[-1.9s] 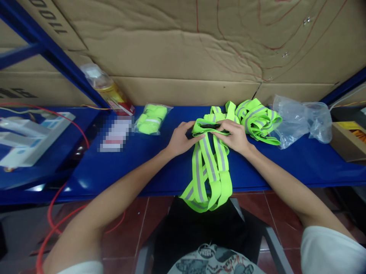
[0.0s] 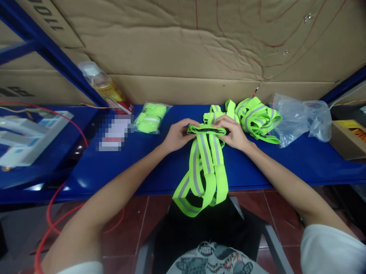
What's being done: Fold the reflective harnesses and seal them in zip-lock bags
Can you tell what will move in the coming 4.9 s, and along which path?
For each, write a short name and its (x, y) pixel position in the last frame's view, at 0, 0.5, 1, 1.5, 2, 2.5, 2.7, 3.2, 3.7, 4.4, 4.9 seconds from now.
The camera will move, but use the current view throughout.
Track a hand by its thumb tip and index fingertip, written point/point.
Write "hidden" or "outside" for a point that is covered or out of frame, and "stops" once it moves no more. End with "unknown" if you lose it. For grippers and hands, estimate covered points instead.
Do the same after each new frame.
neon green reflective harness: (206, 161) (204, 161) (203, 159) (204, 158) (205, 157) (203, 151) (204, 149) (206, 149) (203, 148) (203, 142) (202, 142)
left hand: (200, 134)/(199, 128) (196, 135)/(200, 136) (198, 138)/(198, 124) (197, 138)/(199, 124) (199, 144)/(201, 130) (197, 140)/(199, 128) (198, 140)/(197, 124) (199, 138)/(202, 129) (191, 139)/(195, 127) (192, 138)/(188, 130) (199, 162)/(189, 162)
right hand: (214, 133)/(215, 130) (213, 140)/(212, 135) (211, 140)/(204, 125) (212, 138)/(206, 130) (216, 146)/(205, 137) (209, 142)/(210, 131) (211, 139)/(212, 129) (212, 139)/(214, 131) (209, 144)/(211, 131) (210, 139)/(212, 122) (208, 138)/(209, 124)

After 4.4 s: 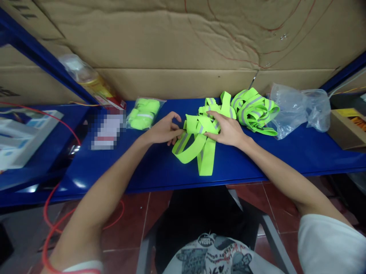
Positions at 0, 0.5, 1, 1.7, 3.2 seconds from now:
left hand: (186, 133)/(182, 125) (195, 158)/(184, 158) (195, 155)/(182, 161) (188, 136)/(187, 126) (190, 145)/(189, 137)
right hand: (206, 134)/(207, 116) (203, 132)/(204, 118) (201, 135)/(200, 132) (199, 143)/(195, 135) (207, 146)/(204, 130)

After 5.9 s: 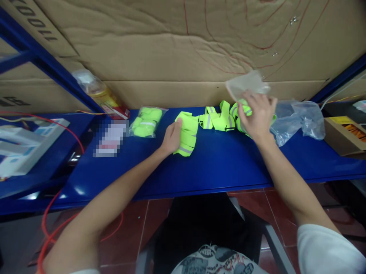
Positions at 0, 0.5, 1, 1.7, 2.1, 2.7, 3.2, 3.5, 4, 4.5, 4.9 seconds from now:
neon green reflective harness: (186, 133) (196, 146) (194, 142) (194, 138) (191, 137) (190, 130) (201, 121) (199, 119) (199, 121) (195, 120) (194, 121)
clear zip-lock bag: (248, 85) (199, 109) (207, 106) (199, 104) (200, 107) (197, 107) (202, 113) (200, 114) (199, 116) (193, 118) (192, 119)
left hand: (182, 118)/(182, 132) (201, 134)/(192, 144) (197, 127)/(195, 130) (195, 125)/(184, 133) (188, 121)/(179, 134) (188, 120)/(181, 131) (194, 136)/(189, 123) (196, 132)/(183, 125) (194, 132)/(191, 119) (191, 130)/(192, 127) (192, 131)/(194, 123)
right hand: (239, 104)/(238, 95) (212, 129)/(200, 123) (209, 135)/(196, 128) (209, 130)/(212, 126) (204, 139)/(200, 139) (191, 153)/(187, 128) (203, 131)/(202, 115) (202, 131)/(201, 116) (201, 134)/(200, 118) (202, 133)/(199, 123) (204, 131)/(197, 123)

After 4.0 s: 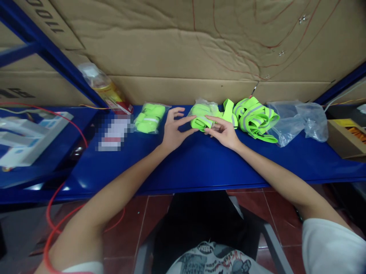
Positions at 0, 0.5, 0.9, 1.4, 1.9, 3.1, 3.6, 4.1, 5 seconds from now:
neon green reflective harness: (202, 119) (198, 118) (197, 119) (194, 120) (193, 121) (192, 117) (193, 117) (193, 116) (203, 151)
clear zip-lock bag: (203, 113) (197, 116) (197, 116) (195, 118) (194, 119) (193, 119) (193, 119) (194, 117) (204, 148)
left hand: (197, 130)/(194, 116) (194, 128)/(195, 125) (195, 128)/(198, 121) (196, 129)/(195, 129) (198, 131)/(200, 128) (192, 130)/(197, 133) (192, 137)/(193, 136) (188, 131)/(195, 128) (199, 129)/(191, 134)
right hand: (204, 132)/(203, 116) (205, 131)/(202, 121) (207, 129)/(200, 121) (207, 131)/(201, 128) (201, 134)/(203, 132) (208, 133)/(203, 134) (209, 135)/(208, 136) (205, 138)/(203, 123) (208, 126)/(205, 127)

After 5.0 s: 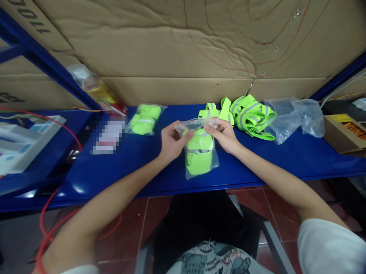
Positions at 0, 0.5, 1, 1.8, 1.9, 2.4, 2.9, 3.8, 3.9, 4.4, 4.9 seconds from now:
neon green reflective harness: (200, 151) (195, 143) (195, 146) (195, 146) (195, 147) (198, 149) (199, 147) (201, 153) (201, 155) (202, 154) (202, 159)
clear zip-lock bag: (200, 148) (196, 141) (196, 143) (196, 144) (196, 145) (198, 146) (199, 145) (202, 151) (202, 152) (204, 153) (203, 158)
left hand: (195, 129)/(187, 134) (189, 120)/(192, 127) (188, 125)/(189, 126) (191, 124)/(192, 126) (191, 123)/(192, 126) (192, 123)/(196, 128) (189, 122)/(186, 127) (195, 127)/(190, 131) (195, 129)/(192, 131) (195, 132)/(190, 134) (194, 136)/(192, 138)
right hand: (203, 126)/(201, 127) (207, 118)/(204, 128) (207, 119)/(206, 122) (206, 121)/(206, 123) (206, 121)/(207, 123) (204, 124)/(205, 123) (205, 121)/(206, 122) (202, 126)/(203, 127) (201, 128)/(202, 128) (202, 127)/(202, 129) (199, 132)/(198, 132)

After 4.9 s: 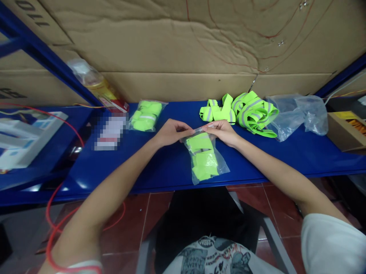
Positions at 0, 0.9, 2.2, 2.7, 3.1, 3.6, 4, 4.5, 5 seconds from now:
neon green reflective harness: (203, 155) (204, 159) (205, 163) (196, 140) (191, 126) (185, 115) (177, 109) stops
clear zip-lock bag: (204, 155) (205, 157) (206, 161) (195, 138) (190, 123) (186, 114) (178, 108) (176, 109) (176, 109)
neon green reflective harness: (218, 110) (218, 110) (218, 110) (218, 110) (218, 110) (218, 110) (217, 112) (210, 123) (210, 122)
left hand: (196, 133)/(193, 134) (198, 136)/(196, 138) (201, 135)/(196, 141) (183, 116)/(179, 120) (173, 107)/(173, 104) (182, 127)/(186, 120) (181, 122)/(180, 112) (206, 135)/(195, 104) (199, 126)/(196, 120)
right hand: (201, 129)/(200, 129) (200, 131)/(198, 131) (200, 132)/(199, 136) (206, 135)/(195, 131) (201, 131)/(202, 115) (216, 116)/(212, 116) (216, 121)/(215, 110) (219, 110)/(218, 111) (207, 137)/(208, 116)

